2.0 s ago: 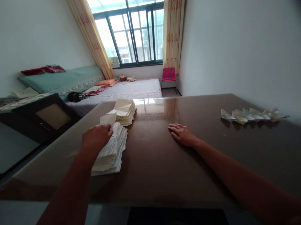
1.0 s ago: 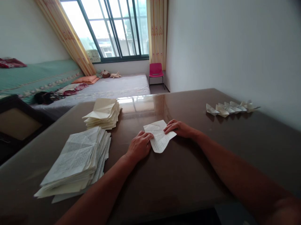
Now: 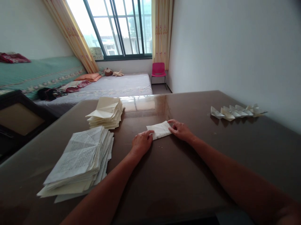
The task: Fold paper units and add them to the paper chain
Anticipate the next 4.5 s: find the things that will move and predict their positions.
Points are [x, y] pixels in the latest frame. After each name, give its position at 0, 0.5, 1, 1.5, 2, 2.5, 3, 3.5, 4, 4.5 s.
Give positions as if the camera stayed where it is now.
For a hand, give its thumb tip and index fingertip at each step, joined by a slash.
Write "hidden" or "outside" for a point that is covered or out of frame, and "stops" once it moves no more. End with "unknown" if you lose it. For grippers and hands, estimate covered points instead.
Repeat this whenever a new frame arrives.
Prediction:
left hand: [152, 135]/[153, 130] [152, 134]/[154, 133] [153, 136]/[153, 135] [157, 138]/[161, 134] [157, 142]/[164, 135] [157, 142]/[162, 134] [153, 145]/[157, 138] [156, 141]/[155, 139] [151, 137]/[153, 136] [158, 139]/[161, 138]
right hand: [169, 129]/[168, 124] [170, 129]/[167, 128] [169, 129]/[167, 128] [170, 129]/[168, 127] [170, 128]/[168, 127] [155, 145]/[154, 131] [164, 142]/[163, 127] [162, 141]/[161, 126] [168, 132]/[162, 129] [166, 141]/[163, 138]

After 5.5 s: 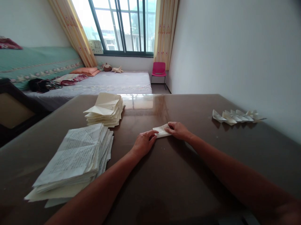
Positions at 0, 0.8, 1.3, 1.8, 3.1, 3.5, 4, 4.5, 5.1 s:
left hand: [156, 137]/[159, 133] [158, 138]/[159, 136] [159, 138]/[158, 138] [160, 141]/[160, 134] [159, 149]/[160, 137] [159, 149]/[160, 138] [158, 142]/[160, 133] [161, 146]/[162, 135] [160, 149]/[161, 137]
right hand: [166, 128]/[170, 131] [165, 128]/[170, 131] [165, 128]/[170, 131] [165, 128]/[169, 129] [160, 152]/[159, 132] [163, 146]/[164, 129] [158, 152]/[158, 132] unknown

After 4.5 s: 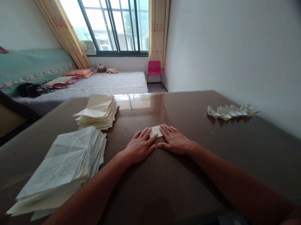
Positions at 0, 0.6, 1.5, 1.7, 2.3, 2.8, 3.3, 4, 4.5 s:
left hand: [156, 147]/[158, 135] [155, 149]/[156, 137] [152, 136]/[151, 124] [151, 135]/[149, 120] [156, 139]/[157, 133] [153, 140]/[154, 132] [151, 135]/[150, 129] [154, 136]/[152, 120] [154, 140]/[156, 139]

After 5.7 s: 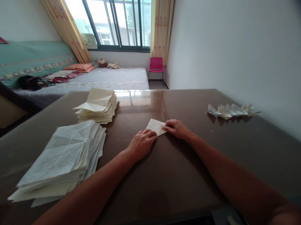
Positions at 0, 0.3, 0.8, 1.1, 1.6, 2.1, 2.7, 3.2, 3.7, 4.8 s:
left hand: [155, 141]/[159, 138] [154, 140]/[158, 139] [155, 139]/[160, 133] [156, 140]/[161, 135] [157, 141]/[162, 136] [157, 141]/[163, 136] [157, 141]/[163, 135] [152, 136]/[153, 135] [153, 136]/[154, 138] [152, 131]/[151, 132]
right hand: [163, 128]/[166, 129] [162, 128]/[166, 129] [162, 128]/[166, 129] [162, 128]/[166, 129] [162, 128]/[167, 129] [167, 126]/[169, 126] [167, 130]/[164, 131] [163, 131]/[160, 135] [163, 136]/[159, 139] [162, 140]/[158, 138]

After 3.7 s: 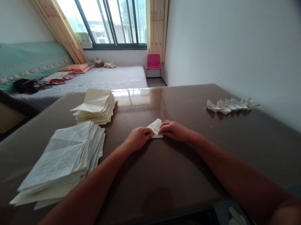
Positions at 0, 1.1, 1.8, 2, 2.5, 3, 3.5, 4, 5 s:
left hand: [153, 134]/[153, 136] [152, 129]/[151, 131] [152, 130]/[151, 130] [152, 130]/[151, 131] [158, 143]/[157, 137] [160, 145]/[162, 135] [160, 146]/[162, 136] [160, 146]/[162, 136] [162, 145]/[162, 141]
right hand: [163, 134]/[159, 136] [162, 138]/[157, 135] [162, 137]/[158, 137] [162, 138]/[158, 137] [162, 137]/[157, 136] [162, 132]/[157, 131] [162, 129]/[160, 125] [162, 127]/[163, 119] [160, 131]/[160, 129]

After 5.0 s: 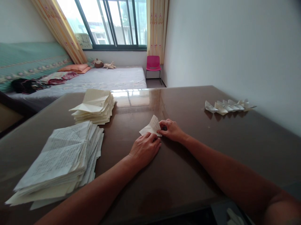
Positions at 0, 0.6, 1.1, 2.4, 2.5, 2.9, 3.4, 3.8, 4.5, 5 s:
white paper sheet: [152, 128] [156, 122] [157, 122] [161, 133] [160, 132] [157, 132] [157, 133] [158, 133] [158, 132] [161, 132]
left hand: [160, 145]/[161, 142] [154, 137]/[156, 131] [153, 135]/[155, 132] [152, 138]/[151, 138] [151, 137]/[151, 137] [154, 141]/[156, 137] [152, 137]/[150, 138] [150, 135]/[151, 136] [150, 131]/[147, 132] [156, 139]/[160, 135]
right hand: [159, 131]/[159, 129] [163, 124]/[163, 114] [160, 125]/[161, 116] [161, 126]/[157, 122] [159, 134]/[155, 128] [163, 141]/[157, 131] [164, 139]/[159, 134] [165, 132]/[163, 134] [165, 131]/[167, 130] [165, 131]/[167, 130]

